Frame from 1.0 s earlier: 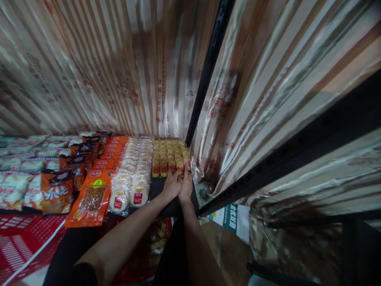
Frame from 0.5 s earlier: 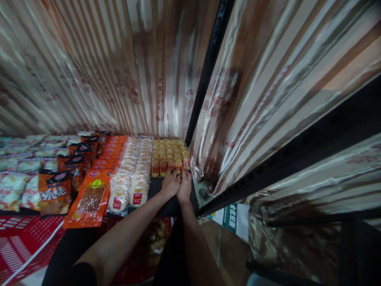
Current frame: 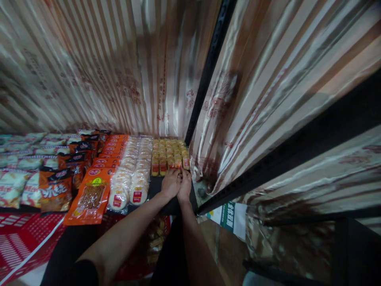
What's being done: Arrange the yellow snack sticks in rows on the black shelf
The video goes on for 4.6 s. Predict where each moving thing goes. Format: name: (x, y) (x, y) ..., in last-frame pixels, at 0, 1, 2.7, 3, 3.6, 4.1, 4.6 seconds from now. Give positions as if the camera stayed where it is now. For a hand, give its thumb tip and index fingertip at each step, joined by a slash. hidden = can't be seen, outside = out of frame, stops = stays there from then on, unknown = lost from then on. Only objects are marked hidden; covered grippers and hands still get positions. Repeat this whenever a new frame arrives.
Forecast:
yellow snack stick with red label: hidden hidden hidden hidden (128, 249) (128, 245) (139, 230)
left hand: (179, 176)/(180, 171) (156, 228)/(163, 225) unknown
right hand: (180, 178)/(180, 168) (159, 223)/(158, 211) unknown

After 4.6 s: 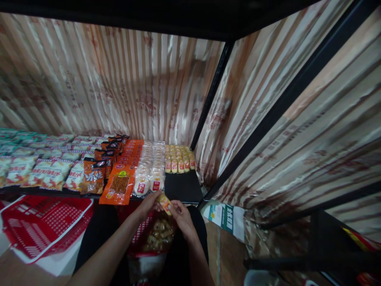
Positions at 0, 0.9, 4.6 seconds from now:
yellow snack stick with red label: (165, 205) (182, 192) hidden
left hand: (164, 190)/(165, 201) (182, 184)/(181, 186) unknown
right hand: (168, 206)/(169, 206) (184, 194)/(184, 190) unknown

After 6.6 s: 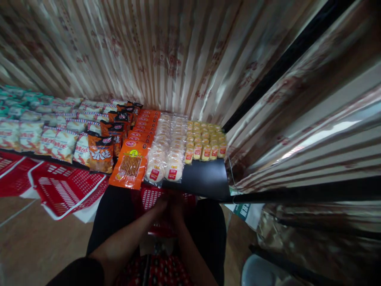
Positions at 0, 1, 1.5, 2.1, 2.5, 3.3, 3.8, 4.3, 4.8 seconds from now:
yellow snack stick with red label: hidden hidden hidden hidden (166, 206) (188, 202) (201, 192) (200, 188) (201, 183)

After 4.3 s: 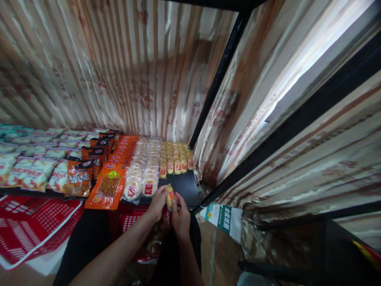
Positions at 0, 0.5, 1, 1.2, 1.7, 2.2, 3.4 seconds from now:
yellow snack stick with red label: (171, 197) (172, 192) (175, 192) (175, 187) (176, 182) (173, 174) (171, 171)
left hand: (169, 193)/(170, 187) (171, 187)/(169, 185) (173, 189)/(171, 184) (174, 188)/(171, 186) (173, 189)/(172, 185) (172, 189)/(174, 178) (171, 181)/(172, 175)
right hand: (174, 201)/(175, 194) (175, 195)/(174, 190) (180, 191)/(176, 187) (179, 185)/(182, 176) (177, 186)/(177, 181) (175, 177)/(175, 174) (174, 176)/(174, 175)

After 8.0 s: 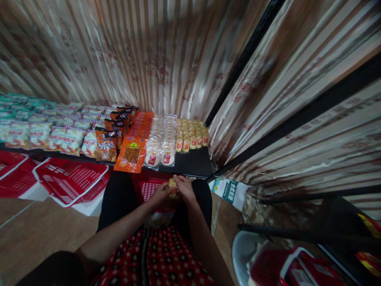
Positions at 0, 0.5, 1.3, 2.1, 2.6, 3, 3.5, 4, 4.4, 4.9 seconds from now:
yellow snack stick with red label: (173, 188) (181, 181) (189, 166) (196, 156) (197, 150) (196, 146) stops
left hand: (176, 189)/(174, 188) (184, 179)/(184, 180) (188, 166)/(189, 167) (193, 162)/(195, 158) (194, 155)/(196, 151) (194, 153)/(195, 149) (194, 153)/(195, 149) (191, 156)/(193, 150) (189, 157)/(191, 148) (194, 157)/(197, 150)
right hand: (174, 174)/(173, 181) (184, 171)/(182, 174) (192, 167)/(190, 166) (200, 157)/(198, 157) (200, 150)/(199, 150) (199, 147)/(198, 147) (197, 150)/(199, 147) (197, 151)/(198, 149) stops

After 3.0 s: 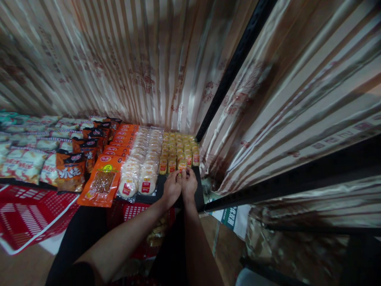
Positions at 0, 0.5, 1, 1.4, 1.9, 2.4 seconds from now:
left hand: (179, 177)/(181, 171) (178, 177)/(180, 172) (175, 182)/(178, 173) (172, 182)/(175, 171) (178, 183)/(183, 173) (179, 184)/(182, 175)

